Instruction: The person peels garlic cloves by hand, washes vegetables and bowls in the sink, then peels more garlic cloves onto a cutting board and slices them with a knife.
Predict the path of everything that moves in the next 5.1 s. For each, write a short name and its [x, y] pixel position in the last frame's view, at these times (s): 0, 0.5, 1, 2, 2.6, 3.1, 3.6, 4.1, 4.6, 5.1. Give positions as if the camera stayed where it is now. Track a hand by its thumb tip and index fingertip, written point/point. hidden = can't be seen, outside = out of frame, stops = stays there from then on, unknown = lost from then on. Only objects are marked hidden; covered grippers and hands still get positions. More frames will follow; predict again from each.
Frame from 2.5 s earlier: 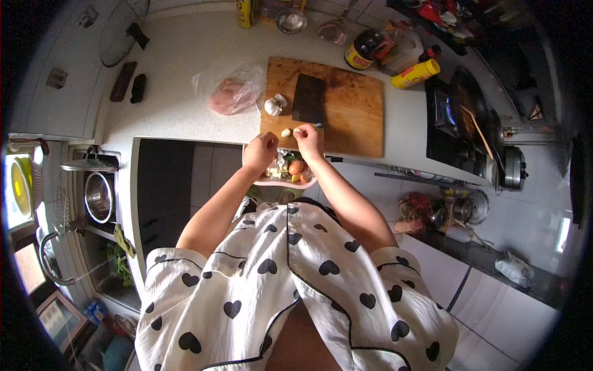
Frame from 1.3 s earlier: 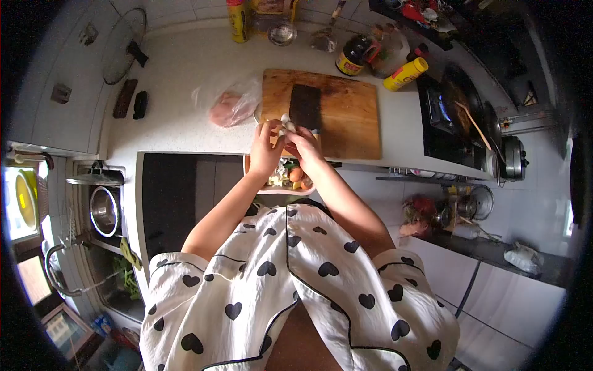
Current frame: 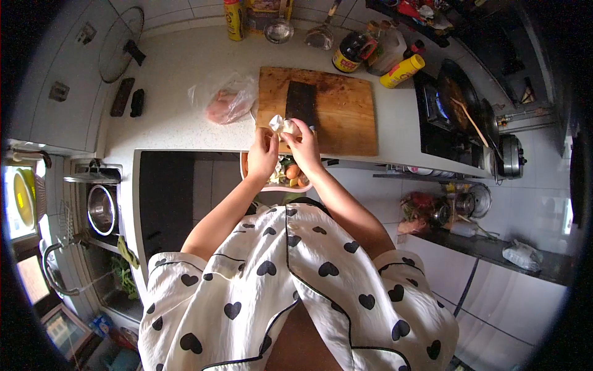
white garlic bulb: [282, 125] [285, 135] [284, 135] [286, 136] [287, 137] [289, 139] [285, 143] [286, 137] [274, 98] [267, 102]
left hand: [276, 134]/[272, 134] [283, 137]/[281, 137] [276, 135]/[272, 133] [284, 142]/[284, 132] [271, 138]/[267, 138] [284, 138]/[277, 139] [280, 141]/[273, 142] [272, 131]/[273, 132] [254, 125]/[257, 133] [263, 127]/[267, 131]
right hand: [283, 134]/[292, 121] [290, 144]/[289, 127] [282, 143]/[286, 127] [290, 143]/[290, 130] [290, 145]/[288, 131] [291, 147]/[292, 130] [284, 150]/[286, 135] [285, 143]/[283, 129] [271, 105]/[274, 87] [271, 124]/[272, 120]

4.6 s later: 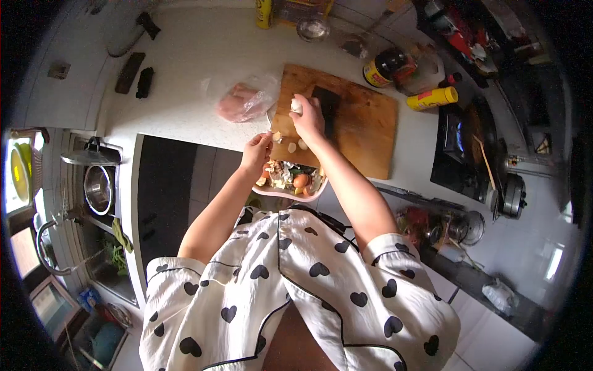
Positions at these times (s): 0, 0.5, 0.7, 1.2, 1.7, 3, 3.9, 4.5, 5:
garlic clove: [276, 137] [286, 141] [293, 150] [301, 165] [301, 174] [304, 168] [296, 173] [303, 171] [297, 168]
left hand: [269, 133]/[271, 141] [280, 138]/[283, 143] [286, 152]/[289, 154] [301, 167]/[299, 163] [298, 176]/[297, 171] [292, 172]/[291, 168] [290, 178]/[288, 174] [275, 166]/[271, 163] [295, 172]/[290, 169]
right hand: [292, 113]/[298, 94] [289, 137]/[290, 132] [296, 154]/[298, 148] [307, 171]/[308, 163] [307, 176]/[308, 172] [308, 171]/[307, 163] [302, 173]/[299, 166] stops

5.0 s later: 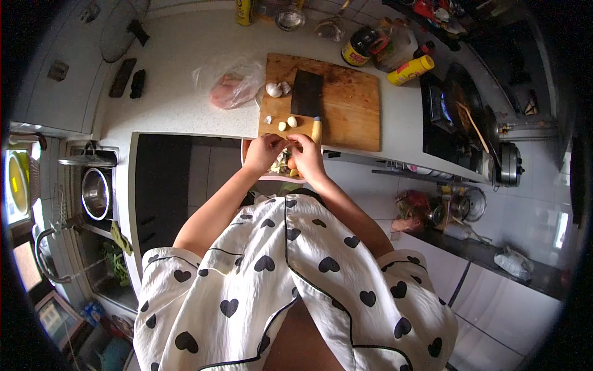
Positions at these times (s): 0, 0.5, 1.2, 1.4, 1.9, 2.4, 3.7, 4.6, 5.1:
left hand: [286, 143]/[282, 142] [288, 146]/[285, 145] [274, 141]/[272, 140] [284, 139]/[281, 135] [287, 143]/[285, 140] [281, 141]/[278, 137] [286, 135]/[284, 132] stops
right hand: [293, 147]/[290, 138] [295, 147]/[293, 142] [300, 138]/[298, 130] [293, 138]/[294, 131] [296, 143]/[294, 138] [293, 137]/[291, 133] [297, 135]/[294, 127] [297, 139]/[296, 128] [297, 141]/[295, 131]

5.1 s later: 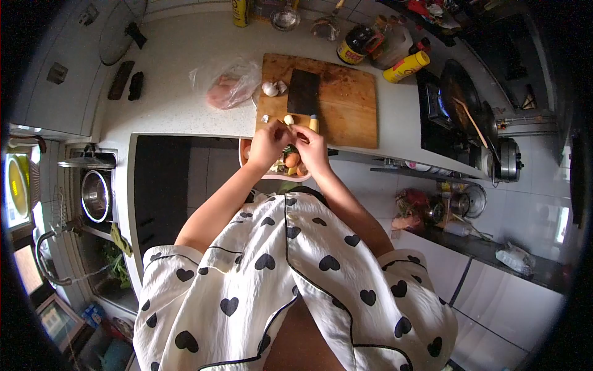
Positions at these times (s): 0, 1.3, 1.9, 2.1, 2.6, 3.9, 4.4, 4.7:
right hand: [294, 139]/[291, 129] [295, 131]/[293, 123] [295, 129]/[294, 120] [294, 130]/[292, 122] [293, 134]/[291, 128] [302, 124]/[294, 130] [298, 130]/[294, 133] [297, 131]/[294, 134]

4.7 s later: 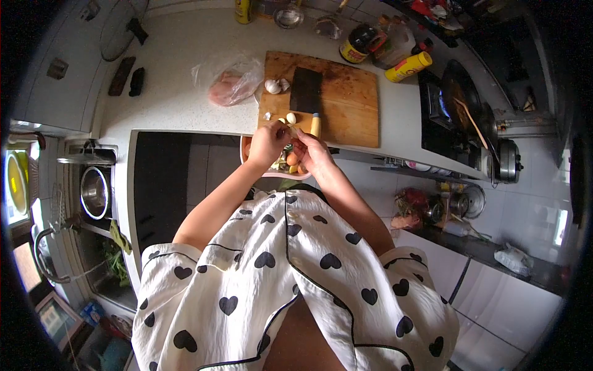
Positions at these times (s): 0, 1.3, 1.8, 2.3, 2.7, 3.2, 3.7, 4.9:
garlic clove: [293, 131] [297, 126] [295, 127] [294, 128] [297, 128] [287, 117] [273, 110] [273, 110]
left hand: [287, 135]/[284, 131] [289, 131]/[289, 128] [289, 131]/[286, 132] [286, 133]/[284, 132] [283, 129]/[282, 130] [275, 137]/[274, 137] [277, 133]/[274, 127] [267, 136]/[266, 137]
right hand: [300, 129]/[297, 132] [299, 131]/[299, 122] [296, 133]/[295, 123] [294, 132]/[293, 124] [302, 129]/[299, 119] [286, 118]/[288, 113] [296, 125]/[291, 121] [274, 128]/[271, 118]

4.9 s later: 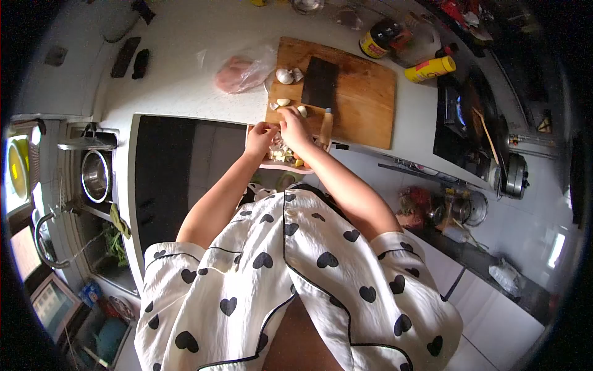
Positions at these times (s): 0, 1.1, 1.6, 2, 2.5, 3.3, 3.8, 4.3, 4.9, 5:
garlic clove: hidden hidden hidden [284, 140] [286, 143] [293, 131] [293, 134] [293, 138] [295, 128] [296, 129]
left hand: [275, 128]/[274, 129] [274, 129]/[272, 133] [276, 120]/[276, 115] [281, 144]/[279, 140] [284, 142]/[290, 138] [286, 133]/[290, 127] [289, 136]/[288, 135] [290, 143]/[285, 140] [282, 131]/[281, 133] [279, 131]/[278, 133]
right hand: [283, 121]/[280, 110] [287, 146]/[283, 136] [304, 144]/[307, 125] [291, 149]/[289, 138] [293, 150]/[289, 138] [295, 135]/[296, 129] [299, 135]/[295, 132] [295, 140]/[291, 138] [297, 129]/[295, 128] [300, 129]/[296, 127]

